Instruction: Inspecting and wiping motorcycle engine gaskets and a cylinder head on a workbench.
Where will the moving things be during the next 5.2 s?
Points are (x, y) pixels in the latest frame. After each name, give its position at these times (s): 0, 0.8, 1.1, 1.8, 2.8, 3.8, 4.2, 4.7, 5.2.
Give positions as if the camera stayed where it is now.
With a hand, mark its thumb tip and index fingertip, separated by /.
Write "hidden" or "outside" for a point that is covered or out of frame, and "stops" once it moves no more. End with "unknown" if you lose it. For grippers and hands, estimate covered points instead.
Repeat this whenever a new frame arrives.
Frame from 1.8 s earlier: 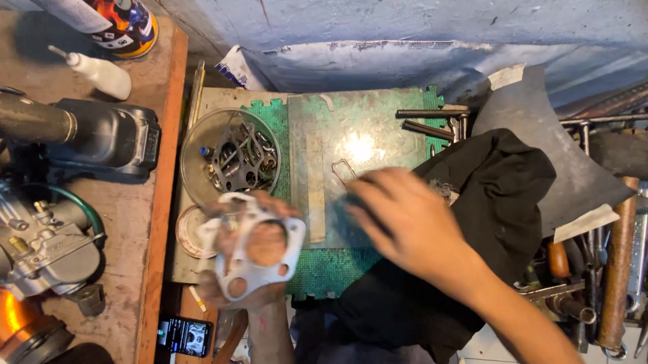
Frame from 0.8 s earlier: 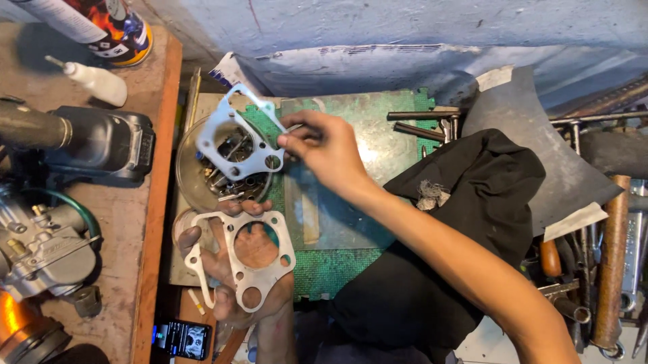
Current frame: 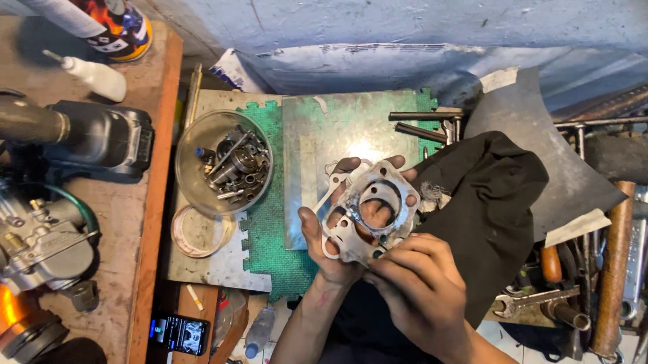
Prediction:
worn stained metal gasket: (380, 205) (382, 233) (360, 209) (360, 215) (365, 252) (411, 238) (398, 259) (381, 232) (362, 219)
silver metal gasket: (352, 214) (365, 233) (360, 233) (357, 214) (367, 254) (410, 238) (397, 259) (380, 232) (361, 219)
left hand: (300, 209)/(359, 157) (331, 203)/(379, 209) (312, 194)/(371, 178) (291, 210)/(361, 156) (338, 251)/(403, 202) (372, 214)/(377, 202) (388, 252)/(391, 238) (365, 242)/(359, 232) (345, 201)/(346, 197)
right hand: (376, 276)/(381, 261) (383, 184)/(378, 156) (391, 208)/(392, 182) (350, 281)/(345, 250) (391, 255)/(372, 230) (394, 247)/(384, 231) (393, 257)/(384, 252) (418, 232)/(418, 220) (414, 222)/(404, 211)

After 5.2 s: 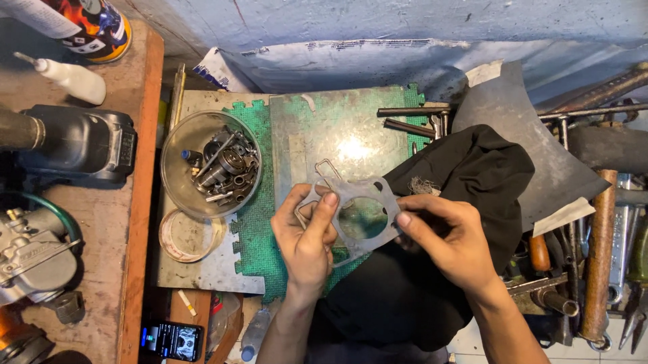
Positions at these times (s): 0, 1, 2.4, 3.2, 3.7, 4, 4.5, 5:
worn stained metal gasket: (349, 217) (364, 206) (400, 230) (388, 254) (387, 258) (383, 250) (384, 245) (390, 224)
silver metal gasket: (349, 217) (364, 206) (400, 230) (388, 254) (387, 258) (383, 250) (384, 245) (390, 224)
left hand: (333, 199)/(334, 196) (350, 212)/(353, 182) (363, 230)/(386, 192) (358, 232)/(366, 213) (359, 233)/(365, 212) (382, 255)/(365, 217) (375, 246)/(354, 213) (374, 235)/(342, 228)
right hand: (403, 218)/(393, 207) (412, 226)/(411, 211) (443, 225)/(446, 212) (432, 224)/(438, 215) (428, 223)/(434, 219) (436, 230)/(447, 225) (430, 220)/(440, 213) (441, 238)/(451, 231)

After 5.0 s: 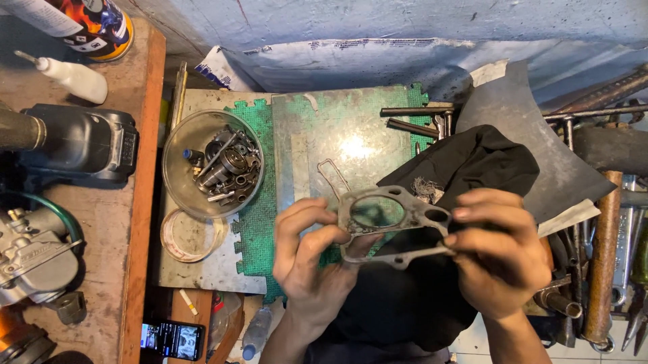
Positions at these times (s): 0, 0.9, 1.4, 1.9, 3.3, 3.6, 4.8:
worn stained metal gasket: (393, 225) (386, 219) (369, 222) (349, 237) (364, 249) (366, 252) (367, 194)
silver metal gasket: (393, 225) (386, 219) (369, 222) (349, 237) (364, 249) (366, 252) (367, 194)
left hand: (377, 236)/(345, 229) (376, 240)/(334, 213) (356, 238)/(355, 201) (338, 235)/(361, 183) (353, 250)/(403, 226) (342, 246)/(381, 210) (344, 222)/(350, 198)
right hand: (444, 239)/(455, 233) (417, 282)/(421, 278) (399, 286)/(399, 278) (375, 305)/(376, 297) (408, 230)/(409, 207) (413, 232)/(409, 223) (412, 218)/(414, 207)

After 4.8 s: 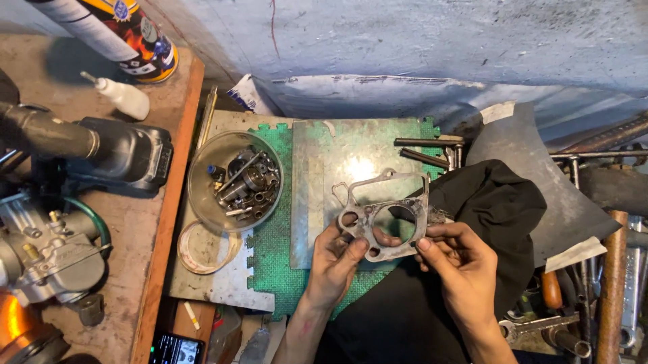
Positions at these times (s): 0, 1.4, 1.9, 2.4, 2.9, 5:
worn stained metal gasket: (385, 217) (346, 231) (353, 228) (377, 204) (385, 216) (409, 217)
silver metal gasket: (385, 217) (346, 231) (353, 228) (377, 204) (385, 216) (409, 217)
black cloth: (466, 238) (446, 274) (423, 347) (416, 346) stops
black-handled screwdriver: hidden hidden (446, 282) (436, 273) (433, 265) (433, 265)
left hand: (362, 243)/(369, 221) (317, 229)/(322, 229) (320, 224)/(324, 225) (354, 210)/(354, 202) (375, 227)/(365, 212) (389, 222)/(374, 194)
right hand: (426, 245)/(428, 234) (435, 254)/(439, 229) outside (462, 315)/(464, 298) (558, 283)/(590, 263) unknown

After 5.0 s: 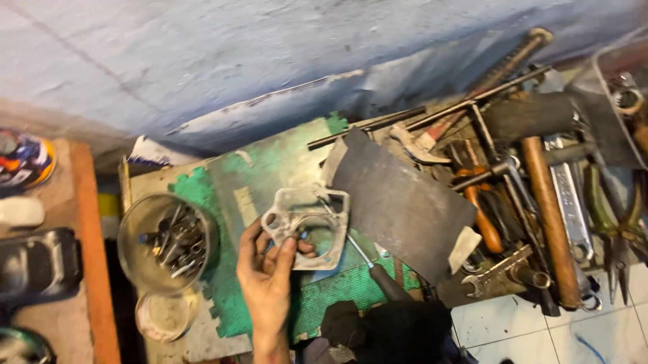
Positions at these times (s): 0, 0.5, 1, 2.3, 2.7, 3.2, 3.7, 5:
worn stained metal gasket: (307, 226) (289, 237) (285, 261) (304, 256) (321, 252) (363, 234) (374, 228) (403, 186)
silver metal gasket: (307, 226) (293, 235) (293, 256) (309, 271) (308, 275) (267, 247) (270, 234) (244, 252)
thin silver metal gasket: hidden hidden hidden hidden hidden (260, 251) (264, 237) (238, 253)
folding metal feeler gauge: hidden hidden (522, 195) (392, 260) (399, 241) (435, 252) (441, 224) hidden
left hand: (286, 241)/(266, 218) (274, 255)/(260, 245) (293, 296)/(286, 296) (287, 293)/(282, 289) (297, 311)/(278, 301) (239, 255)/(238, 249) (239, 248)/(240, 235) (222, 279)/(210, 275)

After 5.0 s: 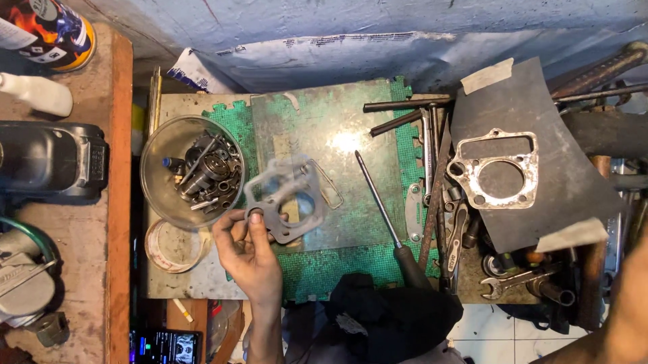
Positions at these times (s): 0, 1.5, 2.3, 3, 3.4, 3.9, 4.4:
silver metal gasket: (286, 198) (396, 217) (269, 202) (279, 214) (295, 230) (324, 194) (320, 190)
thin silver metal gasket: (286, 196) (425, 179) (413, 176) stops
small rectangular seal ring: (324, 184) (324, 184) (332, 193) (330, 174) (316, 143) (299, 102) (299, 102)
folding metal feeler gauge: hidden (490, 234) (351, 220) (342, 213) (342, 199) (431, 219) (360, 226)
left hand: (259, 219)/(247, 211) (352, 200)/(365, 182) (247, 227)/(246, 215) (256, 235)/(254, 222) (267, 232)/(271, 225) (307, 197)/(298, 181) (357, 237)/(349, 206)
right hand: (594, 241)/(598, 245) (444, 224)/(456, 208) (358, 234)/(349, 197) (345, 209)/(349, 191) (338, 199)/(349, 174) (410, 215)/(399, 196) (402, 229)/(397, 218)

